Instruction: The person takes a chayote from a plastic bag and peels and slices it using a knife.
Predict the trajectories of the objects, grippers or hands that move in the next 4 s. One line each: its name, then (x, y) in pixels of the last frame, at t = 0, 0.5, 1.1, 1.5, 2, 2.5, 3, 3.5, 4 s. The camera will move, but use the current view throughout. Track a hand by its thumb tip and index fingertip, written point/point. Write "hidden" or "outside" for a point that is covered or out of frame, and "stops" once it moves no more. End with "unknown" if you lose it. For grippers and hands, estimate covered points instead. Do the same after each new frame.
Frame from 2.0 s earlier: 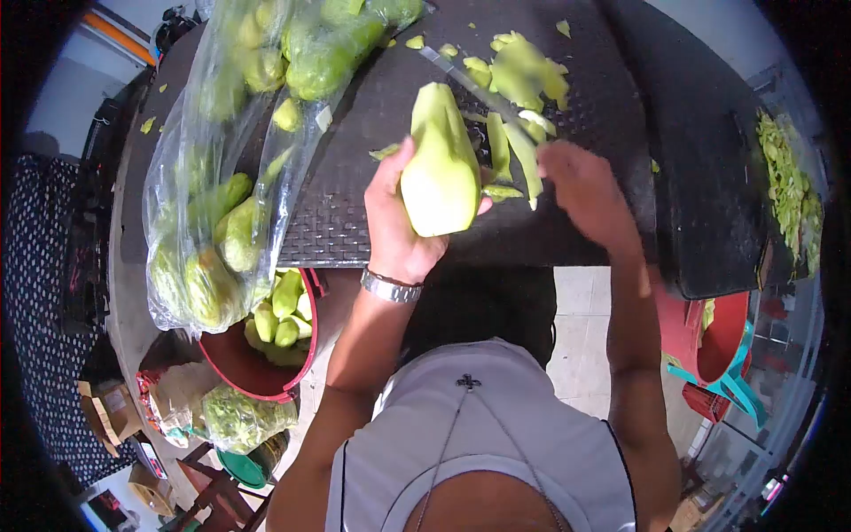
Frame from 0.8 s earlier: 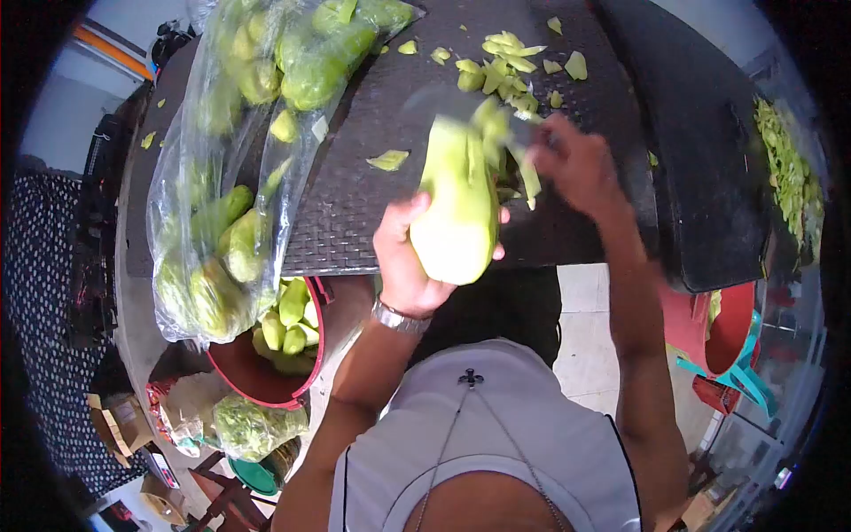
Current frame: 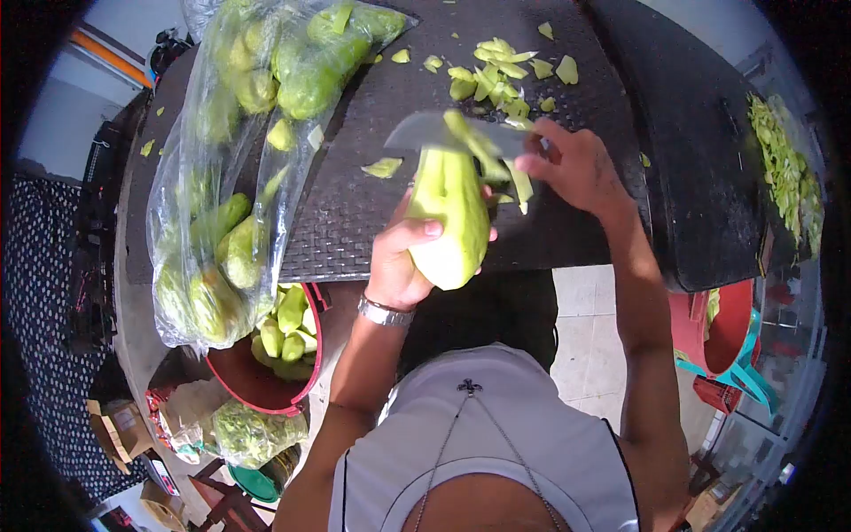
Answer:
large knife with red handle: (476, 137) (429, 253) (430, 239) (433, 215) (495, 117) (505, 142) (470, 223) (448, 152) (458, 113)
peeled chayote: (448, 215) (434, 178) (432, 175) (440, 178) (410, 177) (420, 181) (435, 178) (453, 205) (428, 172)
left hand: (434, 231)/(462, 171) (399, 153)/(453, 152) (388, 153)/(439, 145) (397, 160)/(445, 145) (358, 153)/(415, 126) (375, 154)/(432, 138) (385, 155)/(442, 140) (406, 169)/(469, 162) (383, 148)/(424, 138)
right hand: (516, 156)/(537, 145) (469, 278)/(499, 234) (479, 258)/(512, 220) (491, 231)/(509, 205) (530, 142)/(548, 132) (544, 170)/(560, 170) (524, 242)/(545, 221) (502, 172)/(520, 157) (506, 151)/(528, 161)

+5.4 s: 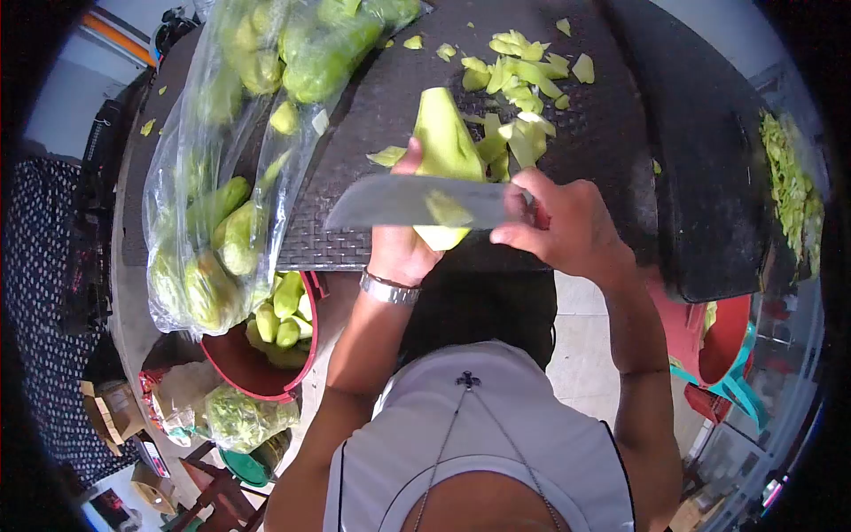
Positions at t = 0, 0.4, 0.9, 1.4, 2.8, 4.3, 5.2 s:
large knife with red handle: (441, 202) (511, 100) (454, 161) (522, 75) (470, 133) (495, 187) (458, 198)
peeled chayote: (445, 165) (438, 188) (456, 185) (410, 146) (424, 172) (443, 170) (450, 175)
left hand: (404, 142)/(452, 139) (390, 159)/(456, 154) (477, 239)/(468, 169) (344, 122)/(401, 95) (383, 124)/(433, 112) (401, 131)/(436, 124) (402, 136)/(433, 132)
right hand: (497, 230)/(526, 205) (546, 142)/(569, 137) (518, 183)/(534, 172) (566, 118)/(575, 142) (492, 208)/(480, 216) (514, 227)/(504, 192) (495, 244)/(493, 172)

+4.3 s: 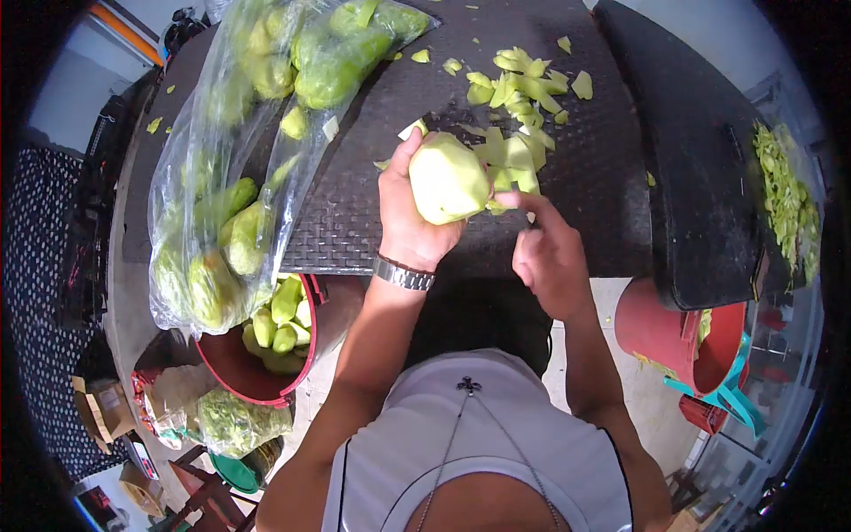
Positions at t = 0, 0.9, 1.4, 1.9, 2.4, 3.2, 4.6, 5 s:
large knife with red handle: (499, 194) (463, 203) (450, 204) (469, 203) (464, 197) (482, 216) (464, 206) (472, 207)
peeled chayote: (448, 178) (455, 183) (455, 195) (453, 191) (456, 199) (469, 212) (471, 209) (470, 205)
left hand: (410, 140)/(443, 134) (411, 144)/(441, 142) (402, 146)/(433, 138) (403, 141)/(437, 142) (395, 151)/(425, 151) (448, 245)/(463, 177) (491, 243)/(448, 180) (471, 240)/(471, 169)
right hand: (516, 231)/(505, 200) (499, 246)/(496, 181) (485, 251)/(483, 188) (499, 242)/(500, 218) (490, 249)/(490, 244) (499, 237)/(512, 236) (495, 221)/(528, 230) (510, 217)/(539, 198)

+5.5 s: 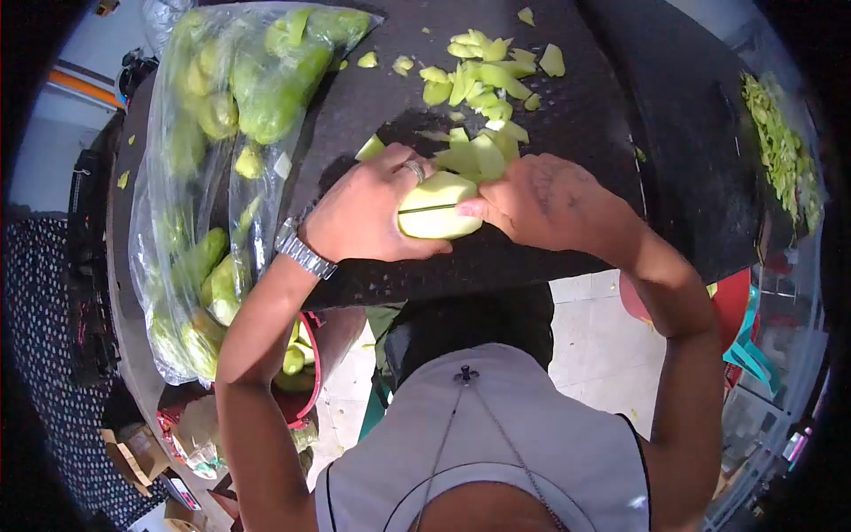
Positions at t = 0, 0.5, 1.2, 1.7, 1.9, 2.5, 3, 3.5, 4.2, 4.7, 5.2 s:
large knife with red handle: (425, 209) (437, 189) (456, 150) (562, 145) (531, 154) (380, 248) (474, 123) (459, 174) (461, 226) (449, 205) (437, 198)
peeled chayote: (436, 207) (436, 197) (395, 233) (400, 202) (378, 212) (397, 194) (373, 199) (367, 201) (373, 204) (411, 221) (407, 220)
left hand: (435, 244)/(431, 175) (430, 230)/(430, 152) (423, 241)/(316, 197) (409, 199)/(401, 158) (340, 197)/(386, 153) (357, 183)/(388, 154) (334, 183)/(361, 153) (316, 183)/(362, 150) (312, 186)/(361, 153) (366, 202)/(417, 174) (369, 199)/(403, 175)
right hand: (477, 206)/(523, 200) (473, 201)/(493, 189) (500, 202)/(522, 224) (542, 217)/(535, 211) (501, 230)/(481, 218) (409, 291)/(452, 177) (479, 156)/(484, 133) (476, 222)/(471, 230) (485, 268)/(468, 252) (471, 249)/(459, 252) (463, 246)/(457, 254)

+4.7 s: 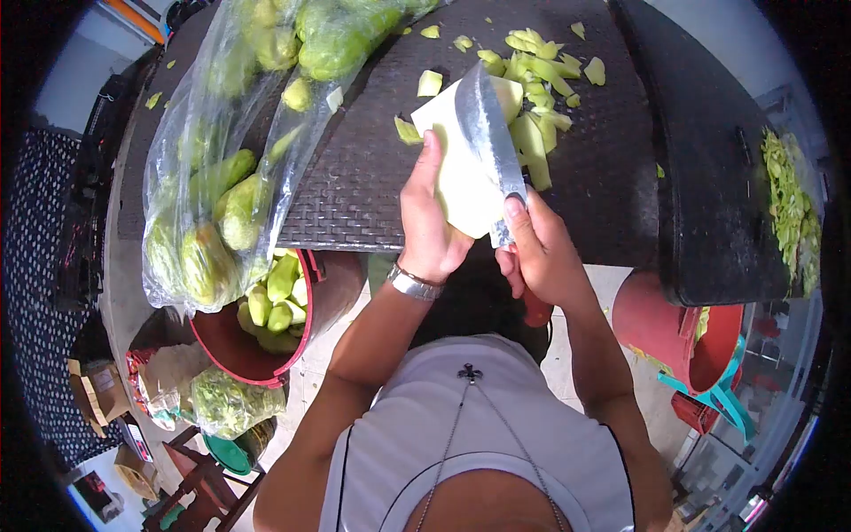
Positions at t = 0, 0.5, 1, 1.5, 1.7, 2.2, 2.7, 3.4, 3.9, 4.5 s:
large knife with red handle: (495, 160) (485, 151) (483, 161) (483, 174) (480, 161) (506, 145) (422, 202) (418, 182) (412, 171) (428, 107)
peeled chayote: (460, 162) (453, 164) (454, 157) (448, 146) (461, 166) (417, 142) (431, 143) (440, 153) (443, 159) (426, 142)
left hand: (424, 133)/(473, 123) (423, 135)/(457, 124) (406, 125)/(473, 114) (397, 113)/(460, 99) (417, 130)/(476, 117) (346, 117)/(422, 85) (362, 124)/(435, 102) (371, 148)/(444, 117) (375, 158)/(433, 117) (430, 123)/(430, 111)
right hand: (510, 201)/(494, 208) (502, 198)/(491, 209) (498, 210)/(481, 198) (493, 226)/(479, 211) (490, 211)/(477, 210) (504, 225)/(521, 182) (463, 247)/(498, 226) (465, 233)/(491, 210) (462, 216)/(494, 185) (470, 180)/(480, 168)

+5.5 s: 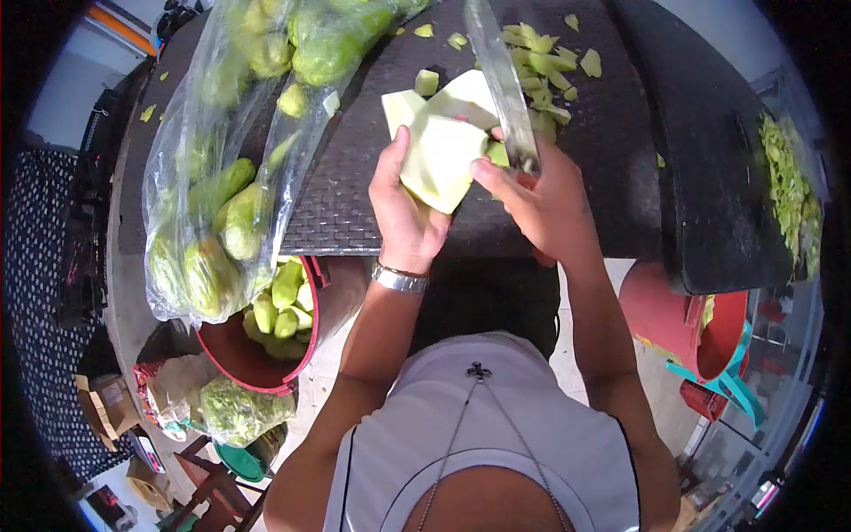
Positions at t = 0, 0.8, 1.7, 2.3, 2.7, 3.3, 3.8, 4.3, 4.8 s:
large knife with red handle: (505, 96) (493, 59) (553, 215) (504, 25) (460, 117) (528, 8) (460, 103) (519, 61) (549, 53)
peeled chayote: (432, 152) (293, 316) (293, 296) (294, 284) stops
peeled chayote half: (465, 101) (465, 101) (484, 71) (315, 101) (295, 156) (361, 183) (477, 164) (470, 165) (466, 104)
pile of green chayote peels: (536, 90) (536, 90) (536, 90) (499, 21) (503, 2) stops
left hand: (400, 130)/(436, 109) (307, 356)/(303, 300) (480, 103)/(480, 45) (355, 144)/(300, 68) (335, 195)/(277, 122) (331, 163)/(356, 128) (508, 143)/(496, 112) (501, 148)/(490, 117) (412, 78)/(479, 66)
right hand: (478, 164)/(496, 146) (516, 138)/(545, 110) (613, 229)/(610, 222) (548, 36)/(550, 28) (518, 124)/(519, 121) (552, 44)/(561, 49) (519, 141)/(554, 119) (555, 89)/(585, 92) (573, 88)/(579, 116)

